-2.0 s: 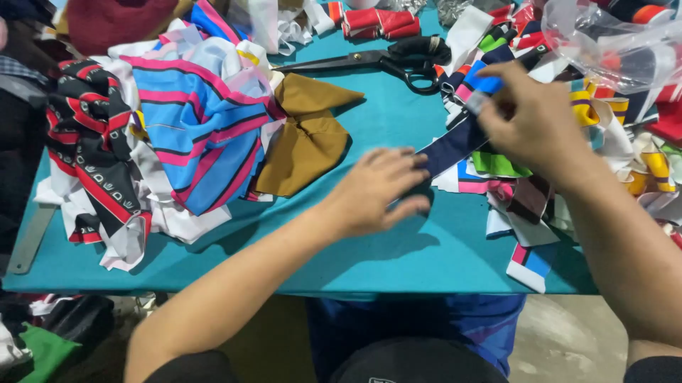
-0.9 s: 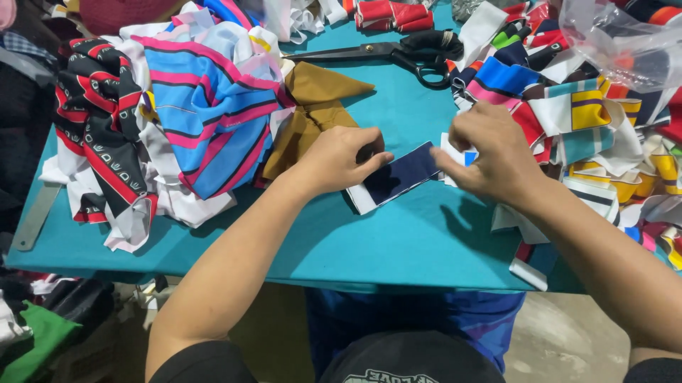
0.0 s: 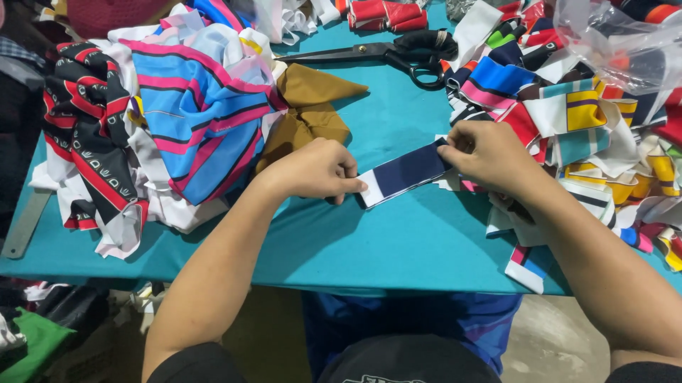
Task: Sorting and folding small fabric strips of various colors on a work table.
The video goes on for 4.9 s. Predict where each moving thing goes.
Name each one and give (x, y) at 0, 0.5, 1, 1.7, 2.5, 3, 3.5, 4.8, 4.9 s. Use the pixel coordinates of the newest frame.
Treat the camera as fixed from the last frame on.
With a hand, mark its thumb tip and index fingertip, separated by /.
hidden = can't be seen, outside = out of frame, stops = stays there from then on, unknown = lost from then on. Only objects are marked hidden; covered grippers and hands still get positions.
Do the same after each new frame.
navy fabric strip with white ends: (403, 172) (418, 171) (417, 169) (418, 169) (417, 169) (447, 165) (453, 151) (451, 145) (464, 137)
left hand: (362, 186)/(349, 196) (381, 165)/(355, 168) (395, 167)/(368, 166) (376, 177)/(371, 174) (370, 175)/(365, 178) (461, 190)/(470, 144) (452, 210)/(465, 151) (439, 187)/(420, 215) (444, 177)/(421, 206)
right hand: (443, 150)/(446, 150) (491, 136)/(501, 127) (467, 125)/(489, 159) (453, 146)/(453, 139) (453, 140)/(450, 138) (461, 138)/(451, 133) (460, 139)/(448, 134) (470, 123)/(474, 117) (483, 101)/(479, 104)

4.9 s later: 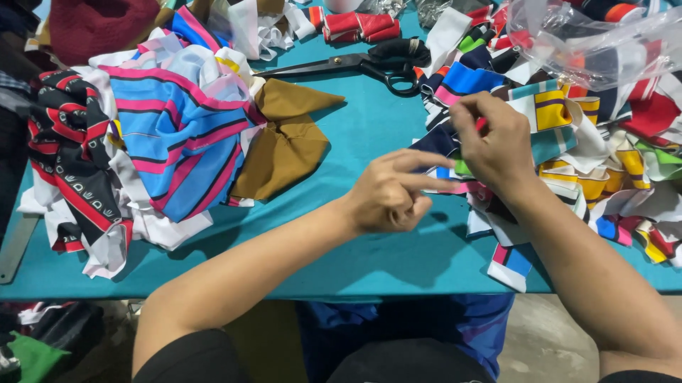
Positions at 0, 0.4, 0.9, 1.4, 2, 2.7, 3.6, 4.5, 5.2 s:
navy fabric strip with white ends: (433, 144) (396, 164) (419, 162) (424, 152) (431, 147) (426, 149) (431, 149) (407, 163) (395, 173)
left hand: (416, 183)/(397, 213) (443, 197)/(463, 157) (427, 208)/(443, 163) (433, 186)/(424, 183) (426, 188)/(429, 187) (427, 182)/(420, 184) (420, 183)/(436, 161) (396, 138)/(399, 133) (394, 148)/(396, 143)
right hand: (453, 106)/(450, 109) (396, 177)/(400, 123) (406, 186)/(418, 145) (437, 202)/(442, 137) (380, 233)/(366, 182) (461, 205)/(475, 200) (430, 142)/(453, 144) (430, 142)/(433, 138) (401, 158)/(403, 157)

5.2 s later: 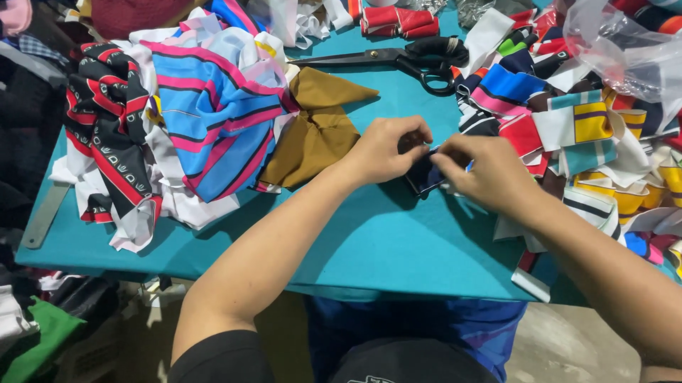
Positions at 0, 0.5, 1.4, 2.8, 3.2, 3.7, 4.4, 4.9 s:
navy fabric strip with white ends: (425, 172) (430, 174) (435, 167) (448, 150) (444, 159) (441, 158) stops
left hand: (427, 147)/(429, 142) (418, 177)/(428, 167) (438, 152)/(443, 148) (435, 158)/(441, 148) (444, 143)/(445, 140) (438, 150)/(442, 141) (432, 143)/(435, 137) (427, 148)/(430, 137)
right hand: (434, 158)/(435, 157) (444, 158)/(449, 153) (446, 143)/(449, 137) (451, 135)/(451, 130) (444, 142)/(441, 139) (447, 148)/(440, 137) (457, 149)/(446, 136) (456, 152)/(441, 140)

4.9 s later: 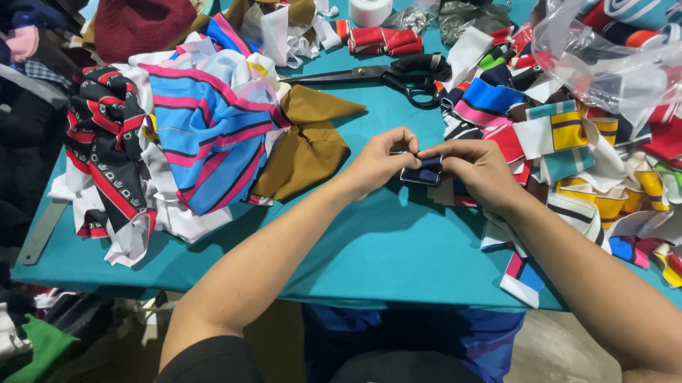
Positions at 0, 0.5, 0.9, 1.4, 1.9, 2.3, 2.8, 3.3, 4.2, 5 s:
navy fabric strip with white ends: (422, 170) (426, 162) (425, 160) (433, 160) (429, 149) (500, 127) (555, 150) hidden hidden hidden
left hand: (413, 159)/(415, 149) (424, 165)/(423, 153) (420, 163)/(421, 156) (424, 158)/(423, 153) (432, 160)/(430, 146) (491, 133)/(478, 137) (492, 164)/(490, 165) (480, 157)/(482, 147) (472, 174)/(462, 170) (466, 142)/(455, 151)
right hand: (440, 162)/(426, 151) (428, 156)/(425, 146) (431, 160)/(423, 151) (436, 164)/(424, 151) (439, 157)/(438, 146) (498, 144)/(493, 133) (567, 163)/(578, 160) (539, 163)/(551, 142) (435, 175)/(441, 131) (525, 158)/(524, 130)

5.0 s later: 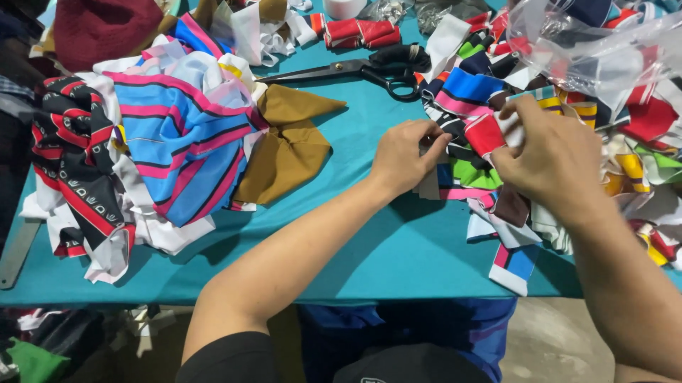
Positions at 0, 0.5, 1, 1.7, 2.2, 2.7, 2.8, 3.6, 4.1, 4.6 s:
navy, orange and white fabric strip: (430, 86) (430, 86) (430, 86) (430, 86) (430, 86) (430, 86) (430, 86) (430, 94) (426, 143) (421, 158)
blue fabric strip with pink and navy stripes: (468, 93) (468, 93) (468, 93) (468, 93) (468, 93) (467, 90) (468, 90) (469, 102) (479, 102) (479, 102)
left hand: (449, 136)/(439, 144) (450, 139)/(441, 148) (450, 141)/(440, 147) (450, 139)/(442, 143) (450, 151)/(444, 141) (437, 144)/(444, 121) (433, 144)/(441, 117) (429, 126)/(442, 119) (417, 169)/(424, 169) (412, 163)/(414, 155)
right hand: (509, 148)/(506, 120) (495, 144)/(462, 106) (487, 138)/(452, 108) (508, 136)/(484, 130) (467, 153)/(463, 104) (438, 133)/(434, 104) (445, 127)/(442, 110) (458, 121)/(458, 96) (440, 155)/(433, 149) (456, 151)/(417, 109)

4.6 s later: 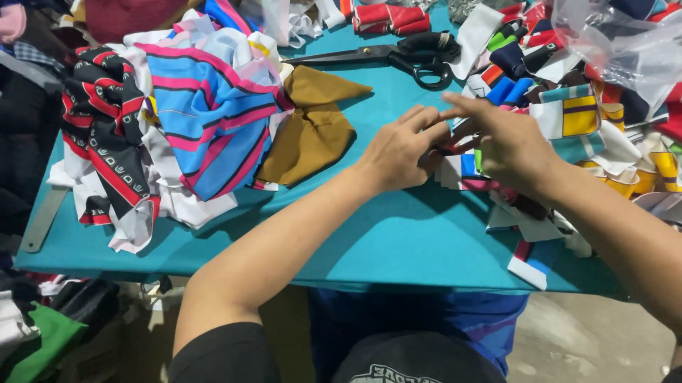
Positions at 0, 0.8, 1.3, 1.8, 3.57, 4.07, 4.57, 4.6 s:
navy, orange and white fabric strip: (448, 144) (455, 143) (462, 129) (456, 138) (430, 154) (420, 166) (438, 142) (440, 142)
left hand: (437, 149)/(441, 140) (466, 147)/(454, 116) (424, 125)/(436, 113) (405, 111)/(424, 108) unknown
right hand: (484, 138)/(449, 92) (468, 127)/(457, 93) (498, 122)/(482, 104) (478, 159)/(449, 100) (454, 148)/(438, 135) (442, 155)/(423, 149) (483, 124)/(474, 110) (487, 124)/(475, 114)

